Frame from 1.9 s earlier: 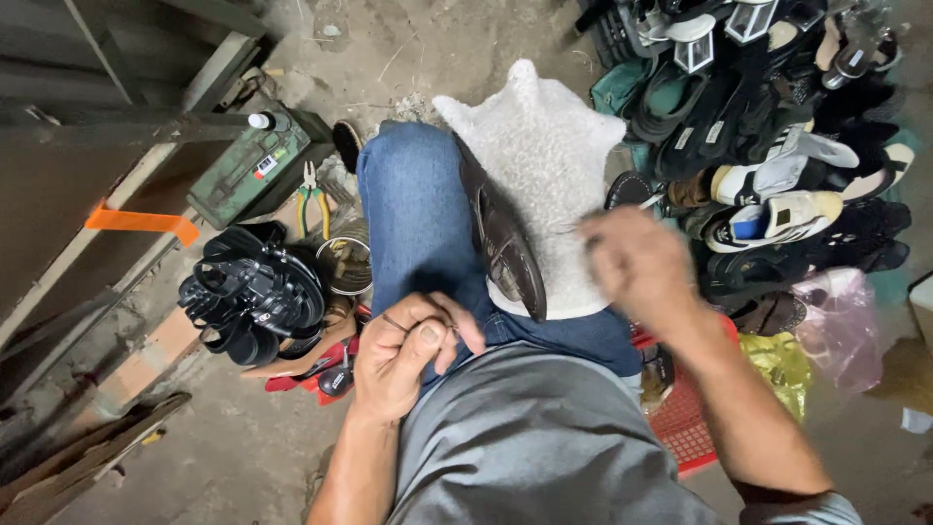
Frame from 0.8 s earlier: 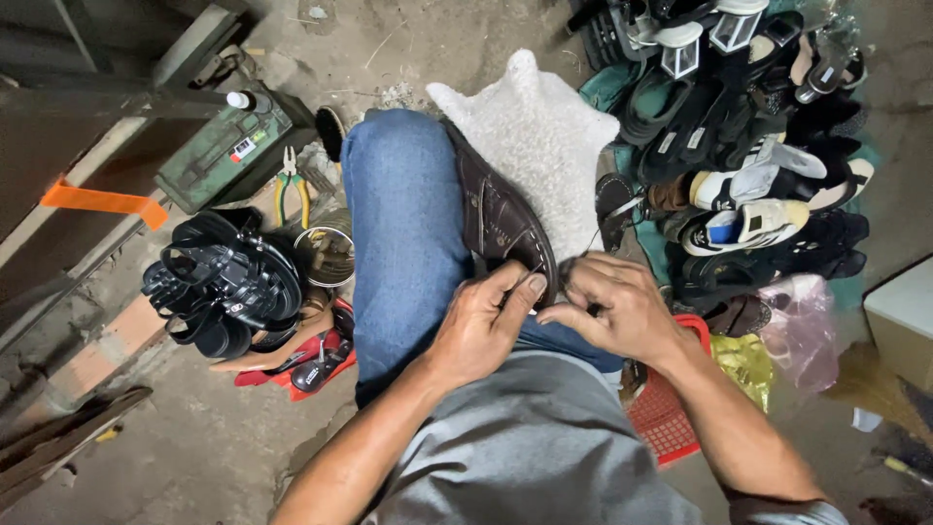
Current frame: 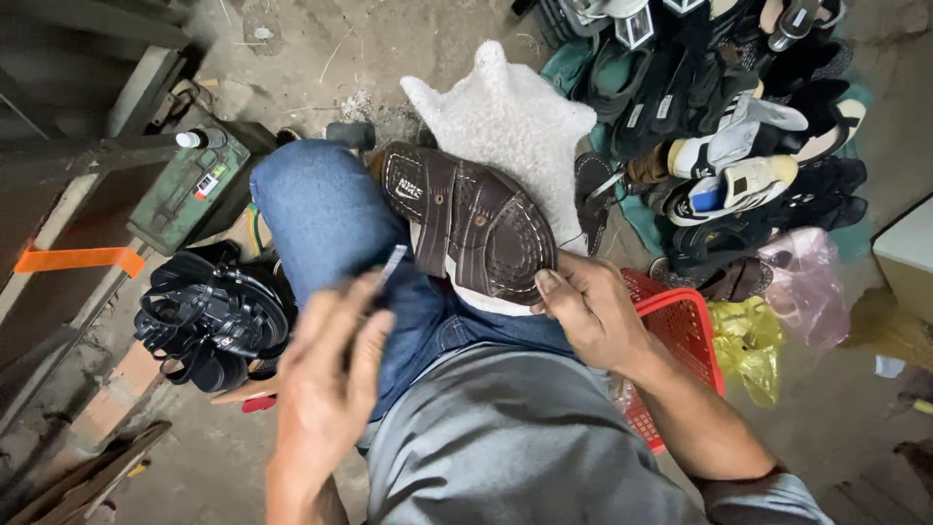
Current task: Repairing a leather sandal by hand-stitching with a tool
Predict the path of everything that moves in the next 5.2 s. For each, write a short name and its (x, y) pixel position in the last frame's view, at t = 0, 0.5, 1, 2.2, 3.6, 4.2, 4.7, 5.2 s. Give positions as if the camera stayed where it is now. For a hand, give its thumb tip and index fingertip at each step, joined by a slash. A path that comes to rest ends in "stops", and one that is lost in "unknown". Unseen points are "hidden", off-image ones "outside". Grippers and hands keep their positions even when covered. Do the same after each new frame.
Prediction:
brown leather sandal: (469, 222) (470, 212) (470, 209) (455, 213) (452, 216) (442, 219) (430, 223) (437, 236)
stitching awl: (382, 277) (459, 276) (466, 268) (439, 247) (441, 238) (435, 220) (357, 270) (364, 289)
left hand: (385, 324)/(378, 279) (468, 303)/(481, 257) (478, 292)/(487, 250) (449, 265)/(484, 220) (447, 245)/(434, 254) (448, 224)/(428, 244) (392, 274)/(356, 271) (389, 296)/(353, 311)
right hand: (543, 277)/(552, 304) (556, 265)/(561, 278) (555, 262)/(561, 279) (489, 261)/(496, 241) (501, 252)/(481, 243) (477, 262)/(461, 214) (470, 244)/(463, 204) (540, 285)/(511, 293)

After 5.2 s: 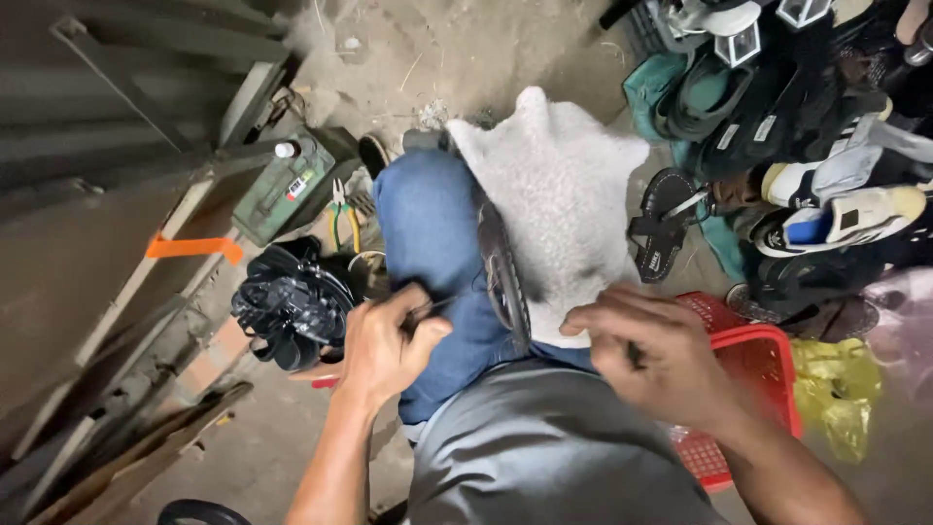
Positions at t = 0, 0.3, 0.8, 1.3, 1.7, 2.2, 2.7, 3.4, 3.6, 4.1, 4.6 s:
brown leather sandal: (500, 270) (489, 279) (480, 245) (492, 241) (495, 234) (498, 266) (514, 256) stops
stitching awl: (426, 311) (420, 318) (430, 323) (448, 304) (440, 298) (449, 324) (467, 317) (490, 302) (490, 306) (428, 337) (403, 343)
left hand: (449, 322)/(414, 328) (444, 327)/(415, 333) (456, 324)/(433, 339) (488, 291)/(487, 273) (474, 300)/(478, 300) (474, 314)/(458, 351) (505, 291)/(486, 314) (515, 295)/(510, 286) (513, 297)/(506, 296) (476, 337)/(467, 347) (434, 355)/(442, 371)
right hand: (602, 330)/(571, 335) (542, 343)/(521, 326) (481, 302)/(483, 306) (496, 290)/(483, 273) (498, 292)/(492, 278) (492, 331)/(520, 247) (524, 321)/(569, 303) (525, 316)/(567, 299) stops

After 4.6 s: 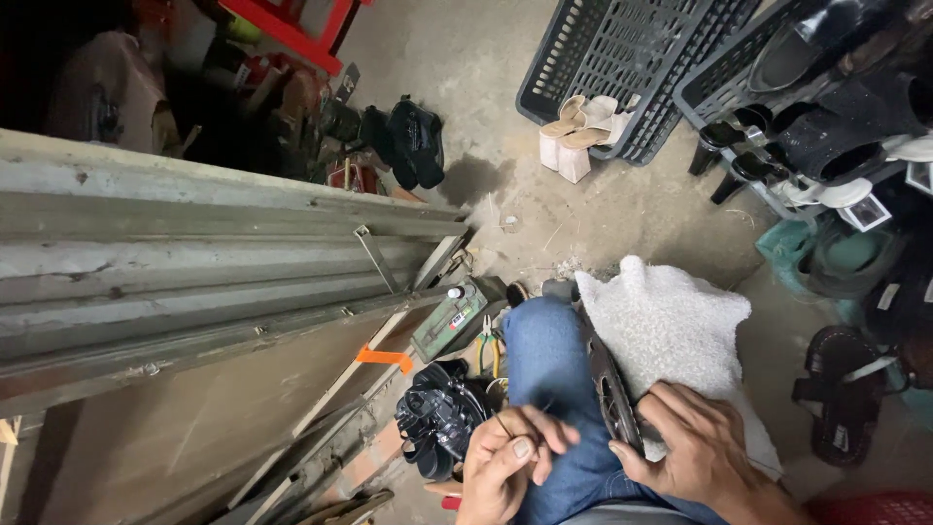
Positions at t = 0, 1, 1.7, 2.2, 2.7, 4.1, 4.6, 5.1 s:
brown leather sandal: (609, 382) (596, 398) (611, 395) (616, 376) (641, 389) (655, 385) stops
stitching awl: (506, 430) (555, 431) (582, 453) (606, 425) hidden (512, 383) stops
left hand: (526, 442)/(533, 461) (583, 425)/(571, 437) (609, 447)/(617, 424) (624, 418)/(637, 406) unknown
right hand: (610, 437)/(655, 432) (627, 426)/(643, 425) (621, 476)/(665, 450) (636, 446)/(672, 444) (685, 428)/(712, 443) (700, 420)/(704, 410) (701, 418)/(704, 415) (702, 419)/(714, 422)

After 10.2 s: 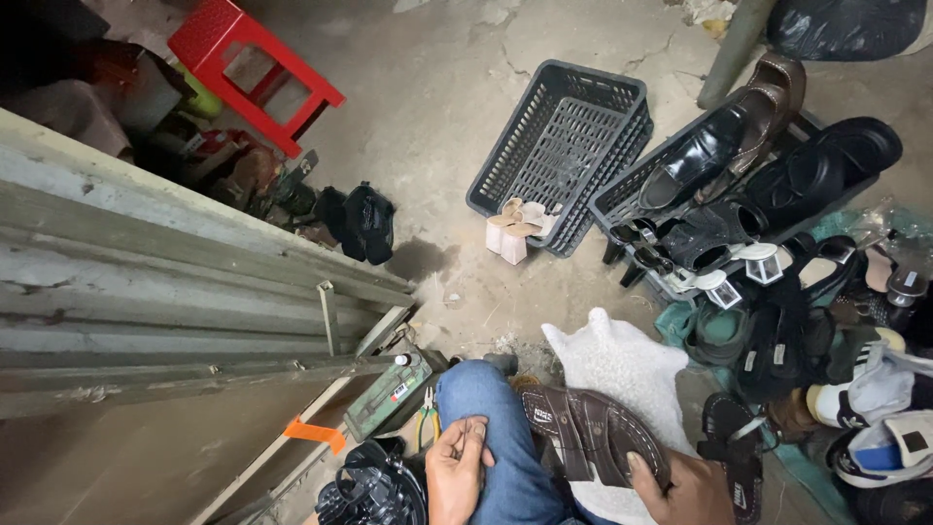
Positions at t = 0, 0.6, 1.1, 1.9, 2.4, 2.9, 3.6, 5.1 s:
brown leather sandal: (590, 433) (590, 434) (590, 434) (591, 435) (590, 435) (593, 435) (597, 411) (594, 418)
stitching awl: (461, 439) (461, 440) (460, 439) (459, 439) (459, 440) (459, 444) (477, 457) (604, 467)
left hand: (479, 426)/(489, 422) (478, 426)/(489, 423) (478, 425)/(489, 423) (478, 427)/(488, 424) (477, 427)/(487, 423) (480, 431)/(484, 428) (495, 460)/(488, 431) (614, 491)/(624, 455)
right hand: (635, 461)/(652, 476) (634, 461)/(651, 475) (634, 460)/(652, 475) (635, 460)/(653, 476) (635, 461)/(653, 477) (639, 461)/(654, 472) (654, 457)/(673, 495) (658, 460)/(664, 506)

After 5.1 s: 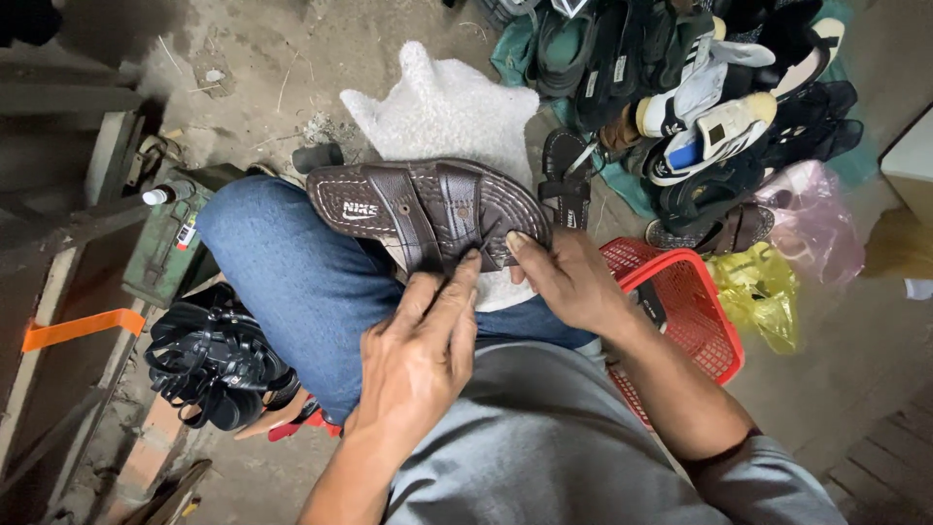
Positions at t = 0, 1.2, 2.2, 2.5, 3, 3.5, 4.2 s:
brown leather sandal: (430, 211) (430, 207) (421, 224) (407, 212) (396, 216) (365, 253) (376, 250)
stitching awl: (449, 280) (448, 275) (402, 274) (402, 266) (398, 260) (312, 287) (345, 272)
left hand: (466, 302)/(471, 257) (468, 287)/(474, 244) (415, 304)/(430, 241) (415, 302)/(428, 235) (406, 298)/(423, 235) (337, 296)/(325, 266) (351, 280)/(350, 283)
right hand: (512, 241)/(520, 284) (514, 238)/(519, 279) (463, 263)/(474, 257) (449, 258)/(465, 254) (436, 263)/(454, 257) (415, 287)/(427, 244) (450, 271)/(428, 280)

